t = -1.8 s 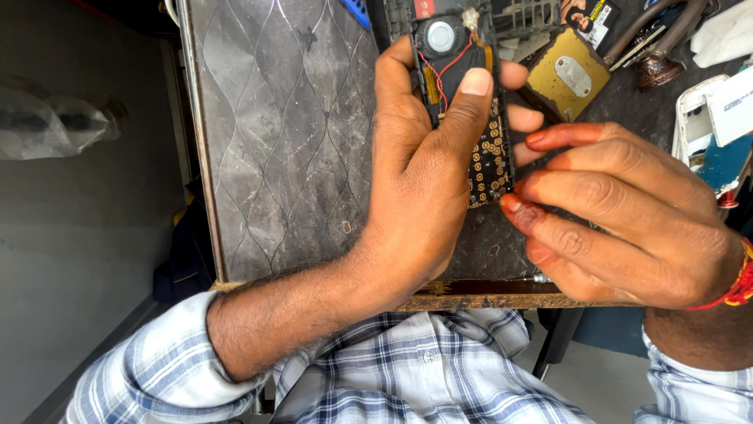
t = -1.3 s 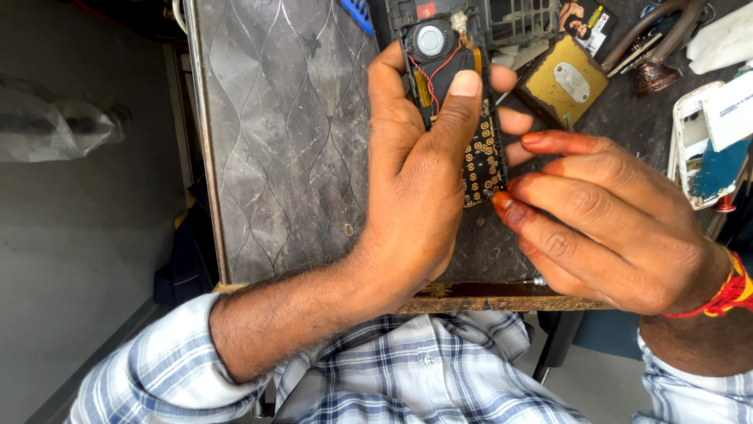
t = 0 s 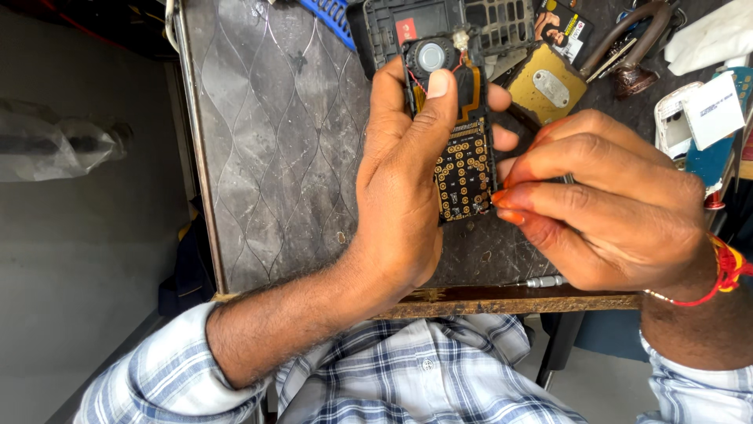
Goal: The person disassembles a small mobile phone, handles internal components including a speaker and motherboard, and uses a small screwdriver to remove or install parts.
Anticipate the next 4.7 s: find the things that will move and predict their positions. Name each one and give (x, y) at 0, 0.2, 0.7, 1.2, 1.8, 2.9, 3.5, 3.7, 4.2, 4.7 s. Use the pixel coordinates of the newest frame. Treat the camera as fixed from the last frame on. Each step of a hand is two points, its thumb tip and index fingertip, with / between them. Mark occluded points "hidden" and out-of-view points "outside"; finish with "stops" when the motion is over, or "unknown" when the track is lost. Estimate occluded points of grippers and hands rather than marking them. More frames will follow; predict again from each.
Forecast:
opened phone with exposed circuit board: (454, 127) (457, 127) (459, 124) (441, 115) (471, 129) (440, 150) (417, 190) (413, 186) (407, 191) (408, 191)
small silver screwdriver: (548, 281) (548, 281) (548, 281) (548, 281) (548, 281) (548, 281) (565, 263) (579, 262) (500, 350) (437, 335)
left hand: (435, 85)/(452, 65) (430, 73)/(466, 75) (424, 72)/(460, 57) (397, 66)/(435, 47) (423, 63)/(493, 39) (361, 90)/(460, 93) (364, 140)/(423, 133) (357, 141)/(423, 141) (345, 146)/(418, 144) (347, 143)/(423, 144)
right hand: (499, 208)/(508, 192) (502, 211)/(509, 195) (496, 219)/(511, 208) (484, 200)/(492, 204) (477, 214)/(496, 140) (547, 235)/(556, 173) (589, 280)/(590, 265) (579, 281)/(594, 251) (472, 392)/(509, 361) (409, 338)/(437, 357)

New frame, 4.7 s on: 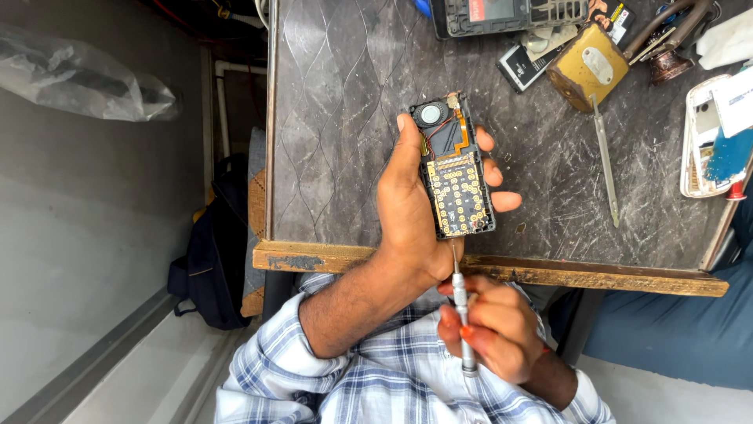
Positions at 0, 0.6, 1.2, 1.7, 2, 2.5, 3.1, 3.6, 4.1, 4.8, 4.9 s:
small silver screwdriver: (462, 313) (485, 316) (486, 312) (488, 311) (487, 312) (482, 309) (483, 310) (480, 303) (563, 233) (551, 239) (551, 239)
flat metal pry tool: (606, 163) (606, 163) (606, 163) (606, 163) (606, 163) (606, 163) (606, 163) (606, 163) (606, 163) (690, 277) (600, 333)
left hand: (397, 119)/(470, 123) (395, 120)/(470, 127) (394, 120)/(470, 125) (394, 119)/(469, 125) (393, 120)/(468, 124) (392, 120)/(466, 124) (391, 121)/(464, 122) (398, 115)/(470, 117) (401, 113)/(464, 108) (395, 118)/(463, 119) (395, 119)/(463, 121)
right hand: (440, 311)/(472, 325) (460, 290)/(479, 285) (461, 278)/(477, 270) (462, 280)/(478, 272) (462, 282)/(477, 272) (458, 275)/(471, 271) (460, 279)/(474, 272) (459, 270)/(472, 266) (577, 223)/(570, 197) (629, 242)/(650, 233) (549, 286)/(577, 278)

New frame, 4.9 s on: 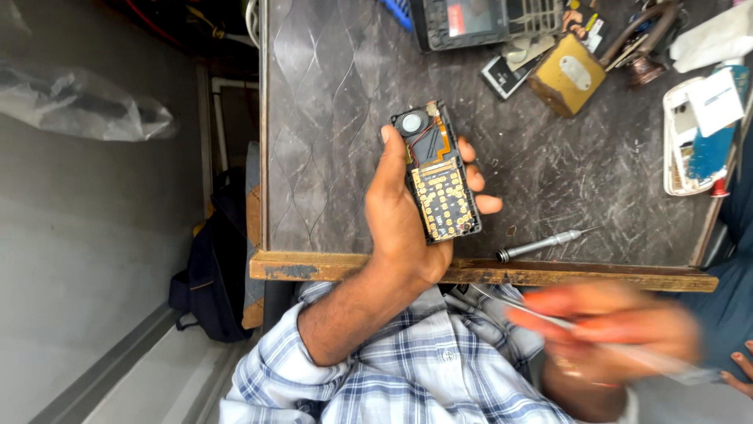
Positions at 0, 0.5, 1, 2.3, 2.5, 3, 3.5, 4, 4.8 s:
flat metal pry tool: (594, 336) (471, 334) (480, 331) (471, 331) (472, 331) (471, 330) (528, 337) (529, 331) (548, 319)
left hand: (384, 131)/(449, 131) (374, 136)/(444, 138) (373, 138)/(446, 144) (371, 137)/(444, 144) (372, 136)/(443, 141) (378, 139)/(443, 140) (381, 133)/(434, 98) (391, 131)/(444, 99) (375, 143)/(424, 102)
right hand: (543, 290)/(570, 281) (443, 296)/(455, 287) (456, 282)/(472, 279) (443, 279)/(453, 271) (444, 276)/(453, 270) (444, 273)/(451, 273) (462, 291)/(490, 290) (454, 280)/(476, 275) (490, 274)/(499, 272)

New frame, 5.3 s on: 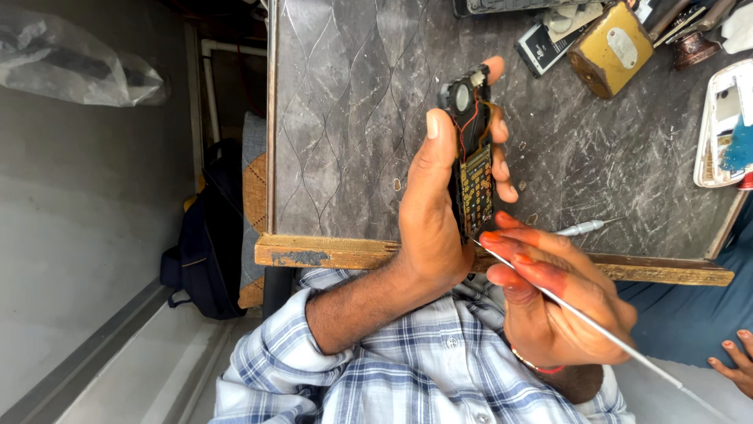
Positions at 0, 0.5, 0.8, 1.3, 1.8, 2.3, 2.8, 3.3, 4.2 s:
flat metal pry tool: (588, 322) (544, 335) (507, 342) (576, 335) (567, 320) (515, 329) (510, 326) (511, 325) (501, 320)
left hand: (427, 115)/(487, 79) (424, 132)/(464, 74) (415, 138)/(452, 77) (408, 122)/(475, 81) (415, 119)/(484, 81) (397, 109)/(497, 94) (397, 109)/(497, 95) (396, 111)/(494, 97) (403, 109)/(492, 99)
right hand: (504, 269)/(535, 253) (482, 263)/(512, 253) (476, 267)/(490, 270) (497, 276)/(523, 265) (508, 274)/(535, 265) (471, 275)/(516, 291) (466, 274)/(509, 289) (468, 273)/(511, 288) (461, 260)/(498, 279)

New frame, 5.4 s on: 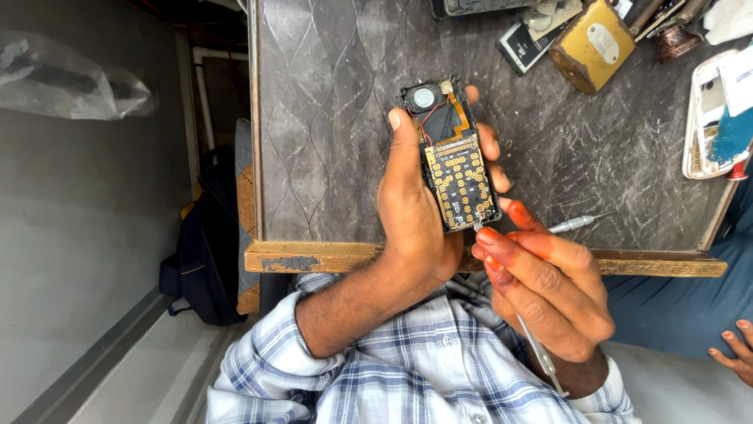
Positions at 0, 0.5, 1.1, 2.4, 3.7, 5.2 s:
opened phone with exposed circuit board: (451, 154) (464, 152) (474, 152) (482, 156) (471, 156) (464, 156)
flat metal pry tool: (524, 324) (673, 181) (557, 123) (540, 124) stops
left hand: (388, 114)/(471, 93) (406, 107)/(493, 88) (424, 102)/(509, 93) (448, 122)/(504, 132) (448, 122)/(487, 119) (459, 123)/(485, 108)
right hand: (485, 245)/(488, 253) (602, 208)/(612, 192) (565, 163)/(583, 118) (519, 141)/(519, 139) (504, 229)/(506, 218) (500, 240)/(504, 230)

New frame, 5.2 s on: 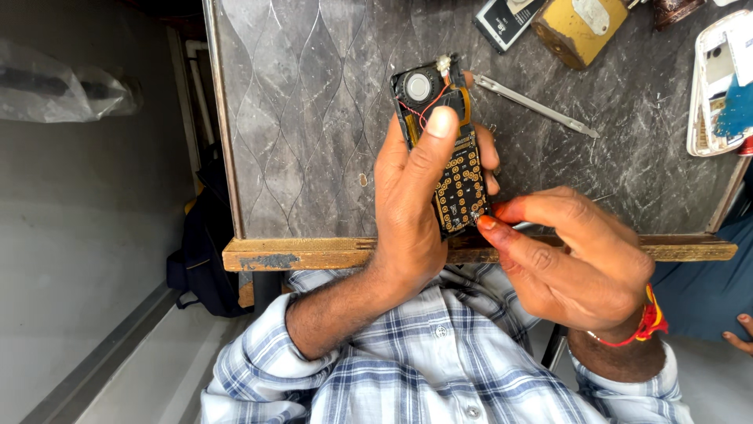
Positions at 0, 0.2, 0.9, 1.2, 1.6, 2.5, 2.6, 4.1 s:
left hand: (434, 113)/(466, 92) (452, 115)/(462, 104) (456, 113)/(466, 89) (462, 114)/(471, 90) (466, 116)/(471, 110) (461, 111)/(474, 91) (461, 111)/(474, 91) (456, 107)/(469, 92)
right hand: (491, 233)/(493, 223) (488, 225)/(493, 224) (500, 226)/(506, 218) (498, 219)/(503, 209) (492, 207)/(502, 196) (491, 232)/(487, 219) (505, 229)/(501, 217) (516, 209)/(512, 191)

